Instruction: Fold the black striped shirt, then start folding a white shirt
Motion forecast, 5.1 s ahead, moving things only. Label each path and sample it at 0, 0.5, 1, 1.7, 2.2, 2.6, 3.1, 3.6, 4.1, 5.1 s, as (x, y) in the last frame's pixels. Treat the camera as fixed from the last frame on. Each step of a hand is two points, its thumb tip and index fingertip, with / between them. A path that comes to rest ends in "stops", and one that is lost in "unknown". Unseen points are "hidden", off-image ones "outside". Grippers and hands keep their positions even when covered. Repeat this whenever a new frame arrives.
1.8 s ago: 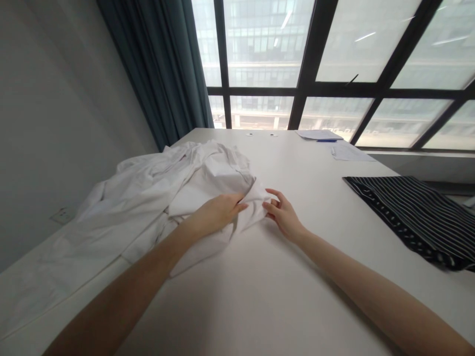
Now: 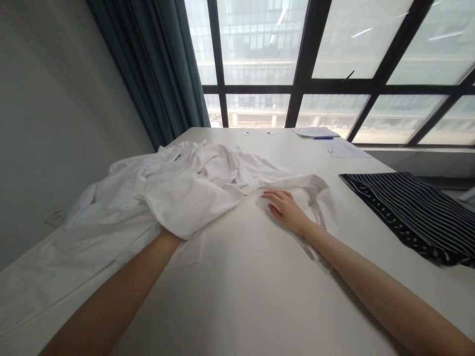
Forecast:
white button-up shirt: (219, 188) (232, 189) (236, 194) (243, 199) (245, 201) (248, 201) (249, 195) (248, 196) (247, 196) (244, 212)
right hand: (271, 205)/(261, 198) (254, 224)/(244, 211) (270, 204)/(261, 197) (291, 195)/(287, 187) (300, 179)/(301, 178) (302, 192)/(301, 194) (318, 182)/(322, 176) (265, 244)/(251, 231) (303, 233)/(292, 234) (300, 244)/(284, 234)

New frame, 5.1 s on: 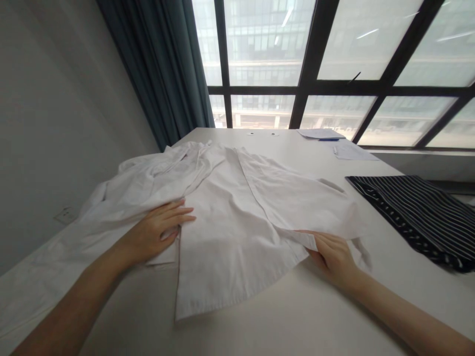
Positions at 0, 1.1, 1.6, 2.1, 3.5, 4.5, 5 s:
white button-up shirt: (251, 213) (245, 218) (245, 215) (243, 221) (243, 229) (244, 228) (257, 228)
left hand: (178, 229)/(194, 220) (158, 212)/(175, 207) (235, 291)/(258, 274) (222, 285)/(242, 289) (217, 254)/(225, 237) (221, 262)/(230, 237) (213, 247)/(219, 229)
right hand: (308, 245)/(292, 235) (342, 210)/(351, 207) (377, 195)/(376, 190) unknown

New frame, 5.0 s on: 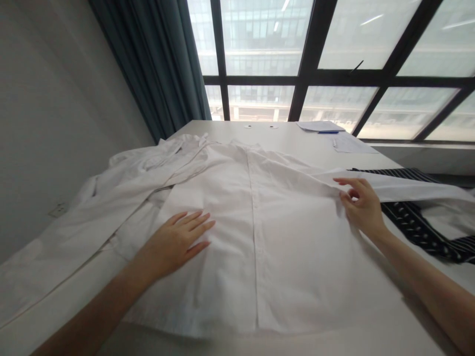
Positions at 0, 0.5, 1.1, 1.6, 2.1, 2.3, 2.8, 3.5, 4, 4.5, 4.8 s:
white button-up shirt: (254, 222) (258, 222) (257, 222) (241, 223) (240, 227) (243, 228) (253, 226) stops
left hand: (208, 242)/(215, 224) (180, 212)/(187, 203) (175, 205)/(183, 201) (155, 199)/(165, 197) (238, 216)/(248, 207) (257, 226)/(266, 211) (273, 235)/(280, 216) (238, 190)/(237, 179) (240, 190)/(238, 178) (239, 189)/(238, 177) (236, 186)/(236, 177)
right hand: (338, 192)/(333, 181) (331, 199)/(325, 190) (333, 199)/(324, 191) (325, 207)/(316, 206) (307, 187)/(310, 188) (311, 176)/(311, 179) (308, 163)/(303, 160) (288, 186)/(285, 177) (290, 182)/(287, 175) (273, 185)/(271, 176) (286, 184)/(284, 175)

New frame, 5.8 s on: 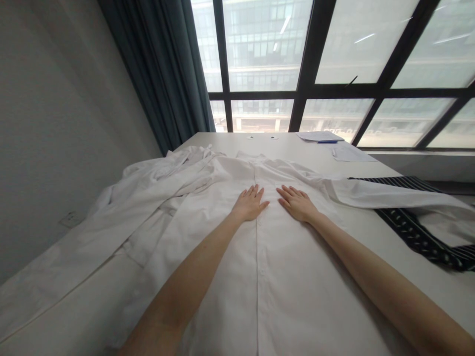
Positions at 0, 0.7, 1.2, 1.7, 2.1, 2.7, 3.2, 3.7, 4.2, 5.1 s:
right hand: (280, 199)/(278, 190) (299, 199)/(297, 190) (261, 275)/(245, 250) (281, 329)/(248, 308) (287, 246)/(276, 227) (315, 224)/(308, 215) (285, 218)/(278, 206) (287, 219)/(282, 206) (288, 219)/(282, 206) (293, 220)/(288, 207)

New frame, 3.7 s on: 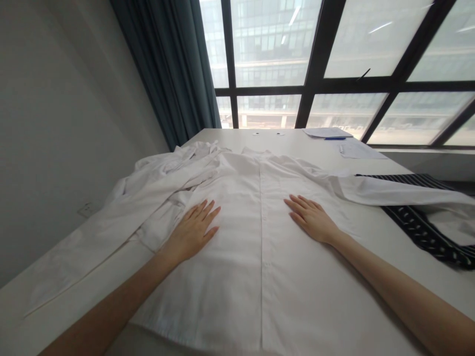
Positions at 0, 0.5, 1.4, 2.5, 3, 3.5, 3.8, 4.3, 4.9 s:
white button-up shirt: (261, 235) (262, 233) (261, 230) (260, 226) (260, 226) (260, 224) (259, 224) (259, 216) (260, 210)
left hand: (218, 227)/(220, 210) (226, 283)/(237, 250) (241, 204)/(242, 192) (233, 184)/(235, 174) (156, 189)/(162, 176) unknown
right hand: (291, 213)/(286, 201) (291, 213)/(285, 201) (297, 215)/(292, 201) (283, 198)/(279, 198) (279, 201)/(274, 196) stops

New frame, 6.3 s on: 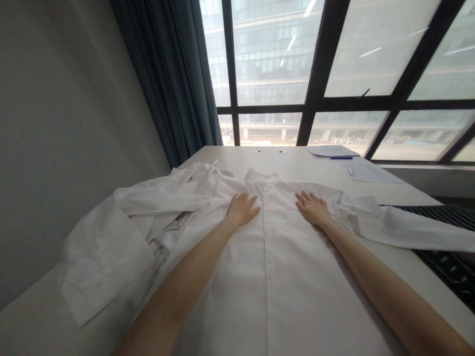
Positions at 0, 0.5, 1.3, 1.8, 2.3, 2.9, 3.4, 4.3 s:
white button-up shirt: (266, 249) (265, 249) (265, 238) (265, 241) (265, 241) stops
left hand: (257, 207)/(255, 195) (251, 201)/(247, 191) (250, 185)/(250, 186) (246, 184)/(245, 174) (250, 176)/(247, 175) (245, 180)/(249, 177) (247, 184)/(253, 180) (248, 182)/(245, 176)
right hand: (296, 202)/(295, 194) (298, 203)/(297, 197) (284, 180)/(286, 186) (285, 186)/(279, 178) (283, 177)/(286, 183) (289, 184)/(283, 181) (285, 183)/(279, 182) (283, 188)/(283, 179)

